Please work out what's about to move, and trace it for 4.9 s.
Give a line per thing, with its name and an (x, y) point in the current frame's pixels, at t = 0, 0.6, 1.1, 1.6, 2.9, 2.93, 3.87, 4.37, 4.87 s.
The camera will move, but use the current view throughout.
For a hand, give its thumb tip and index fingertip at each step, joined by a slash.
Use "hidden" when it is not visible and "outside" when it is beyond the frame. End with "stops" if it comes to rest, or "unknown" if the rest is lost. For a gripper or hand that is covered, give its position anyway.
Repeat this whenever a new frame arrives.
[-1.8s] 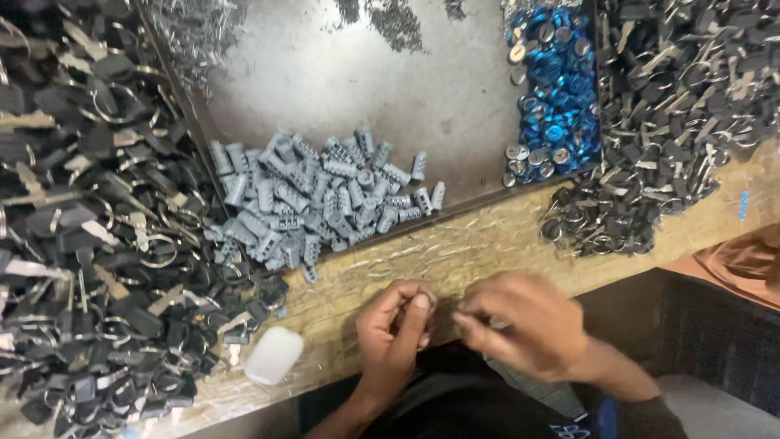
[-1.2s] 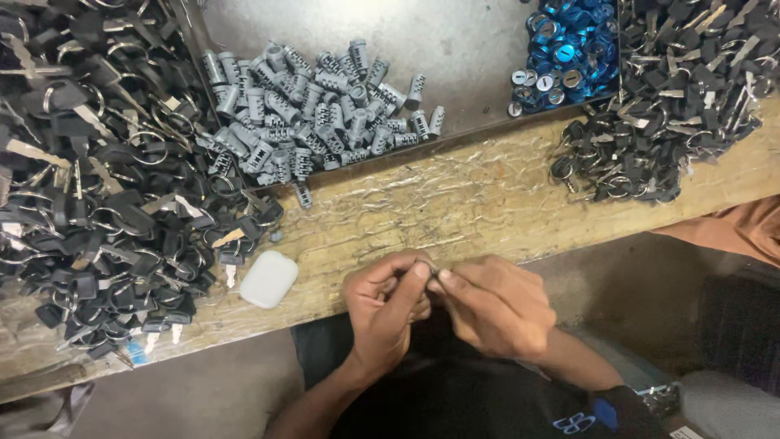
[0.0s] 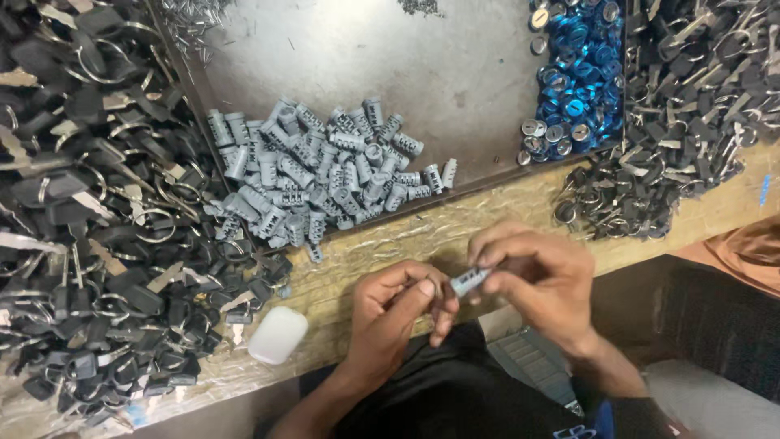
grey slotted lock cylinder: (468, 282) (454, 315) (441, 315) (392, 281) (427, 354) (424, 357) (429, 295) (421, 314) (435, 289)
black-headed keys on a ring: hidden hidden hidden hidden hidden hidden (585, 240) (481, 308) (457, 277)
blue metal lock cap: hidden hidden hidden hidden (442, 348) (441, 351) (440, 295) (427, 312) (440, 286)
left hand: (426, 286)/(442, 296) (431, 306)/(433, 313) (431, 313)/(424, 313) (386, 276)/(385, 269) (424, 354)/(418, 337) (418, 352)/(413, 331) (425, 292)/(427, 285) (421, 312)/(423, 299) (437, 291)/(440, 277)
right hand: (478, 274)/(479, 258) (457, 313)/(451, 293) (448, 311)/(443, 294) (462, 249)/(474, 211) (445, 354)/(451, 334) (443, 361)/(450, 336) (568, 253)/(589, 233) (462, 316)/(478, 308) (457, 290)/(463, 279)

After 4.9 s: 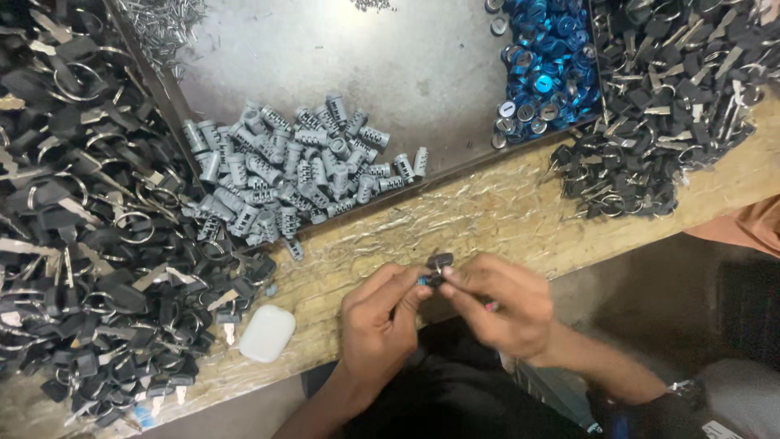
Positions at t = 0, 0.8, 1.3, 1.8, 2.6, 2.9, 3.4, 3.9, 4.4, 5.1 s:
grey slotted lock cylinder: (418, 283) (409, 259) (401, 260) stops
black-headed keys on a ring: (438, 270) (437, 252) stops
blue metal lock cap: (423, 280) (420, 260) stops
left hand: (426, 288)/(428, 274) (409, 274)/(404, 263) (428, 317)/(438, 315) (390, 277)/(387, 271) (396, 284)/(400, 286) (419, 302)/(421, 300) (416, 299)/(414, 296) (408, 288)/(407, 291) (416, 300)/(415, 303) (409, 290)/(407, 288)
right hand: (447, 286)/(451, 273) outside (433, 305)/(429, 312) (441, 67)/(431, 56) (436, 245)/(436, 238) (449, 306)/(440, 298) (439, 301)/(436, 286) (428, 292)/(425, 290) (432, 312)/(430, 303) (433, 287)/(431, 276)

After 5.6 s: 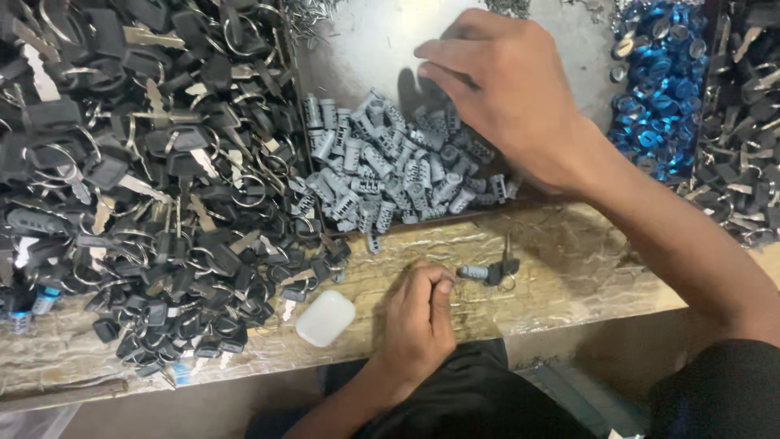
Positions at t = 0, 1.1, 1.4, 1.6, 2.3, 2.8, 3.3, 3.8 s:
grey slotted lock cylinder: (512, 187) (512, 187) (512, 187) (512, 187) (508, 193) (510, 306) (508, 322) (509, 338)
left hand: (446, 281)/(446, 281) (464, 323)/(472, 323) (466, 330)/(475, 330) (464, 324)/(470, 323) (456, 293)/(455, 292) (478, 302)/(487, 320) (486, 312)/(485, 320) (493, 331)/(483, 335)
right hand: (432, 76)/(428, 63) (493, 336)/(507, 332) (498, 341)/(511, 339) (475, 338)/(492, 325) (513, 184)/(521, 159) (518, 309)/(529, 290) (504, 323)/(503, 301) (516, 336)/(508, 317)

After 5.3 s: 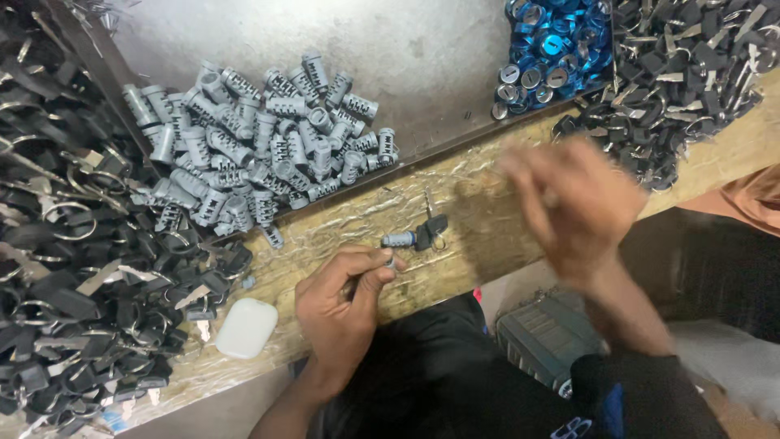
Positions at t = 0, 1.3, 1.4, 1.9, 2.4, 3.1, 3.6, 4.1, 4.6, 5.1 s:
grey slotted lock cylinder: (396, 240) (396, 240) (396, 240) (396, 240) (437, 306) hidden hidden hidden hidden hidden
grey slotted lock cylinder: (391, 261) (434, 330) (427, 339) (378, 261) (367, 269) (411, 278) hidden hidden hidden hidden
black-headed keys on a ring: (430, 232) (430, 232) (430, 232) (430, 232) (423, 271) (428, 269) hidden hidden hidden hidden
blue metal lock cap: (412, 238) (412, 238) (412, 238) (412, 238) (437, 298) hidden hidden hidden hidden hidden
blue metal lock cap: hidden hidden hidden (387, 260) (378, 268) (418, 275) hidden hidden hidden hidden
left hand: (390, 265)/(388, 258) (435, 322)/(418, 319) (428, 325)/(423, 312) (382, 268)/(386, 250) (384, 279)/(384, 261) (414, 283)/(413, 262) (396, 251)/(395, 248) (398, 247)/(395, 243) (377, 252)/(388, 248) (372, 248)/(371, 242)
right hand: (504, 194)/(490, 181) (441, 334)/(442, 310) (431, 349)/(438, 311) (440, 247)/(445, 213) (432, 272)/(427, 255) (435, 276)/(440, 269) unknown

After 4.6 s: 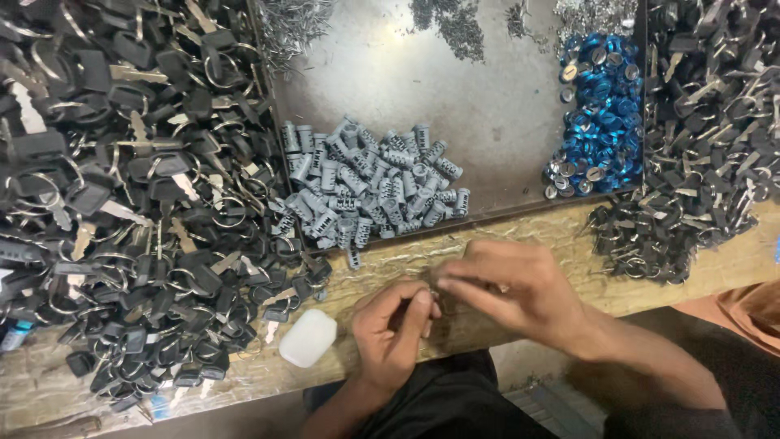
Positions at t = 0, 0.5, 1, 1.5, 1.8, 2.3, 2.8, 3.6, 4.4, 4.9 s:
left hand: (425, 296)/(434, 295) (424, 291)/(424, 286) (418, 287)/(417, 290) (461, 323)/(466, 320) (464, 326)/(467, 326) (466, 322)/(464, 326) (452, 316)/(447, 317) (452, 308)/(449, 306) (443, 336)/(452, 334) (438, 329)/(446, 327)
right hand: (455, 282)/(447, 263) (426, 27)/(405, 21) (412, 41)/(410, 36) (486, 322)/(479, 316) (488, 328)/(483, 323) (480, 332)/(477, 325) (473, 318)/(466, 300) (515, 93)/(518, 85) (474, 334)/(489, 334) (457, 341)/(473, 334)

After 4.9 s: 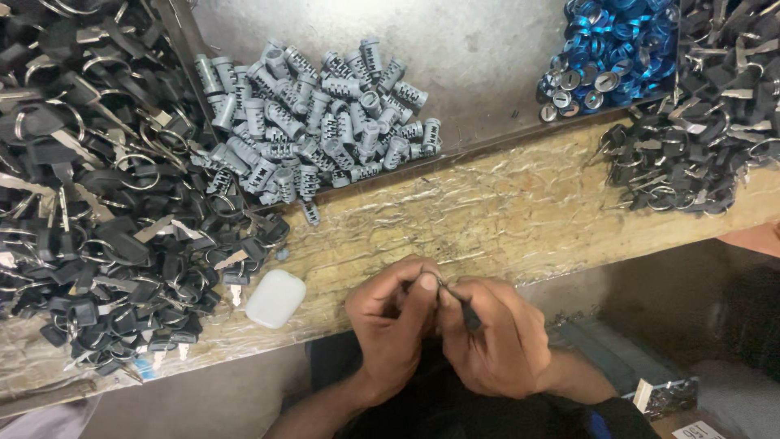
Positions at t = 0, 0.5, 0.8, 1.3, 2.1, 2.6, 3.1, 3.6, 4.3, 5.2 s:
grey slotted lock cylinder: (431, 135) (431, 135) (431, 135) (442, 128) (468, 273) (463, 280) (449, 276) (429, 246) (429, 240) (464, 322)
blue metal lock cap: hidden hidden hidden hidden hidden hidden hidden hidden (501, 41) (455, 320)
left hand: (428, 280)/(438, 277) (418, 268)/(429, 267) (419, 267)/(424, 261) (433, 259)/(432, 258) (446, 269)/(449, 285) (446, 275)/(441, 279) (450, 277)/(435, 263) (425, 253)/(428, 245) (426, 247)/(428, 241) (457, 313)/(461, 310)
right hand: (444, 292)/(460, 284) (435, 275)/(449, 262) (453, 288)/(444, 259) (467, 163)/(472, 117) (468, 284)/(474, 249) (461, 280)/(471, 260) (449, 277)/(456, 263) (576, 5)/outside (499, 54)/(505, 33) (455, 320)/(488, 305)

